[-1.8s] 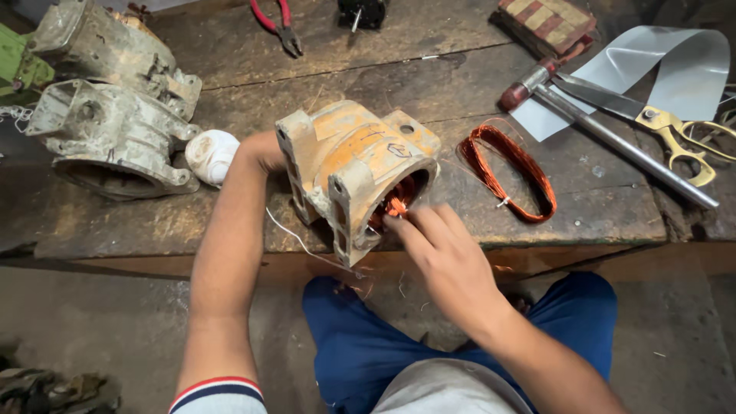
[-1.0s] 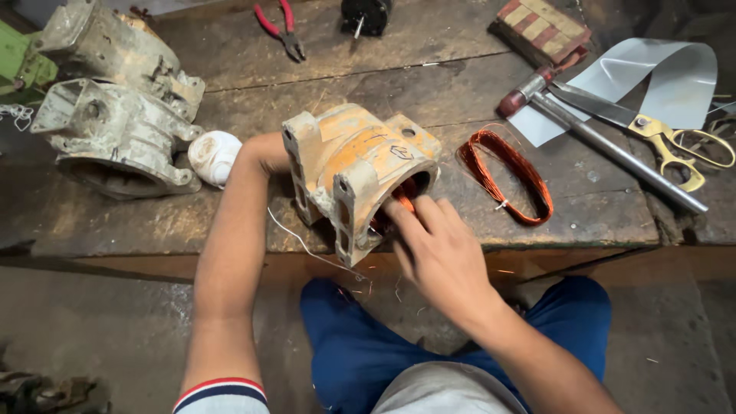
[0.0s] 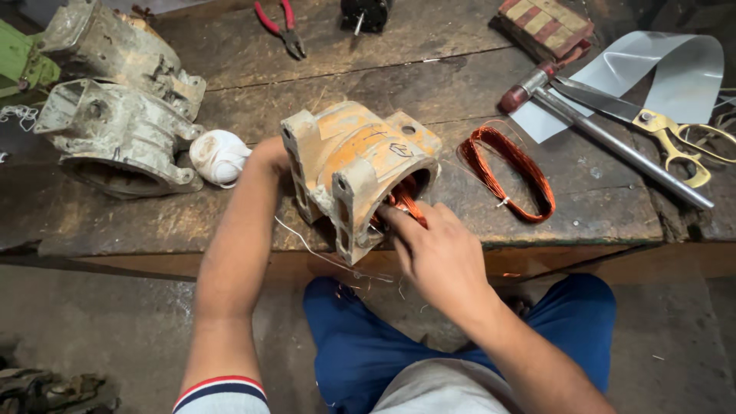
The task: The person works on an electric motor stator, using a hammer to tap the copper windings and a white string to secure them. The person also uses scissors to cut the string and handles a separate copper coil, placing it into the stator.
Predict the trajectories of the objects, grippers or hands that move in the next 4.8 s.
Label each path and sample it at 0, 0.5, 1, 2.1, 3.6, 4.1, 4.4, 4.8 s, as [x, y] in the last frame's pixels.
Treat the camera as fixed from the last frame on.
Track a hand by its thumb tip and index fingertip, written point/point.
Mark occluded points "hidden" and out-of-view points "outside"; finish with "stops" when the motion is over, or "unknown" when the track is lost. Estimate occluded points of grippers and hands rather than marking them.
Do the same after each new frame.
left hand: [337, 148]/[351, 133] [334, 143]/[345, 126] [307, 223]/[302, 214] [387, 241]/[382, 211] [329, 148]/[339, 147] [328, 146]/[338, 146] [327, 148]/[336, 150] [335, 143]/[340, 143]
right hand: [397, 240]/[386, 208] [412, 252]/[389, 209] [420, 256]/[392, 212] [426, 256]/[407, 227] [389, 213]/[399, 206] [407, 242]/[392, 205] [398, 238]/[390, 207] [410, 244]/[393, 207]

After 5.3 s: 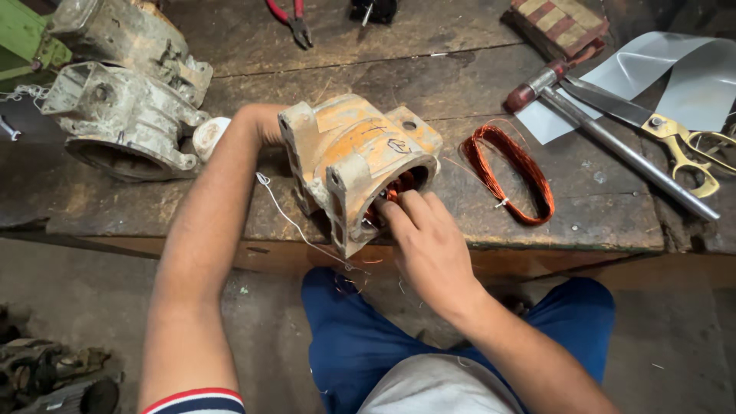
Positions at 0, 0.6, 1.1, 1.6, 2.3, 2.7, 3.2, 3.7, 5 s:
brass-handled scissors: [659, 127] [659, 127] [659, 127] [659, 127] [659, 135] [711, 155] [644, 255] [660, 288] [571, 233]
long white insulation sheet: [650, 54] [650, 54] [650, 54] [650, 54] [650, 54] [650, 54] [661, 81] [662, 144] [683, 143]
red-headed hammer with steel handle: [601, 137] [601, 137] [601, 137] [601, 137] [601, 147] [588, 146] [622, 130] [616, 138] [616, 138]
orange motor stator with copper windings: [359, 167] [347, 167] [359, 171] [356, 190] stops
left hand: [326, 134]/[330, 136] [325, 142]/[325, 140] [289, 156]/[283, 147] [301, 129]/[290, 113] [549, 153]/[541, 131] [547, 137]/[538, 96] [572, 165]/[583, 122] [596, 255]/[595, 249] [572, 153]/[580, 125]
right hand: [405, 241]/[383, 199] [399, 238]/[380, 205] [420, 255]/[394, 220] [486, 278]/[464, 246] [724, 170]/[712, 144] outside [632, 321]/[624, 321] [628, 346]/[617, 340] [559, 273]/[548, 285]

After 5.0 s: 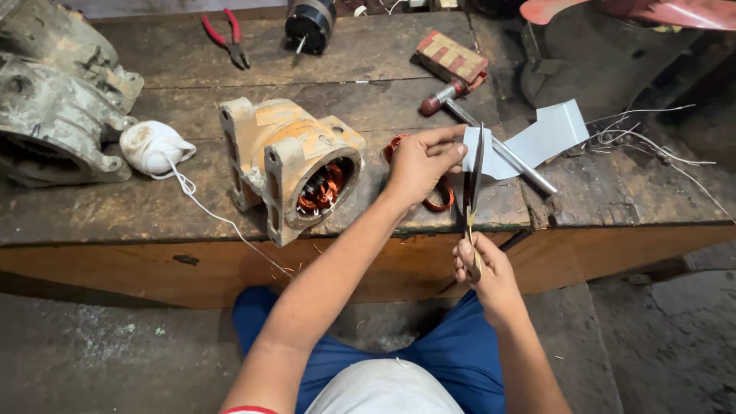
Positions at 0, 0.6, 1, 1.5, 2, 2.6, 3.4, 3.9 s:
brass-handled scissors: [470, 215] [471, 215] [493, 183] stops
small white insulation strip: hidden [466, 156] [440, 253] [369, 269] [362, 272] [333, 243] [316, 193] [318, 194]
left hand: [463, 150]/[467, 131] [462, 157]/[466, 137] [430, 257]/[437, 238] [356, 270]/[354, 256] [343, 266]/[354, 258] [309, 246]/[315, 235] [275, 151]/[285, 136] [275, 149]/[285, 137]
right hand: [463, 243]/[456, 256] [461, 242]/[463, 263] [502, 210]/[511, 198] [377, 278]/[379, 259] [371, 278]/[374, 264] [352, 255]/[350, 240] [323, 201]/[330, 196] [324, 202]/[330, 192]

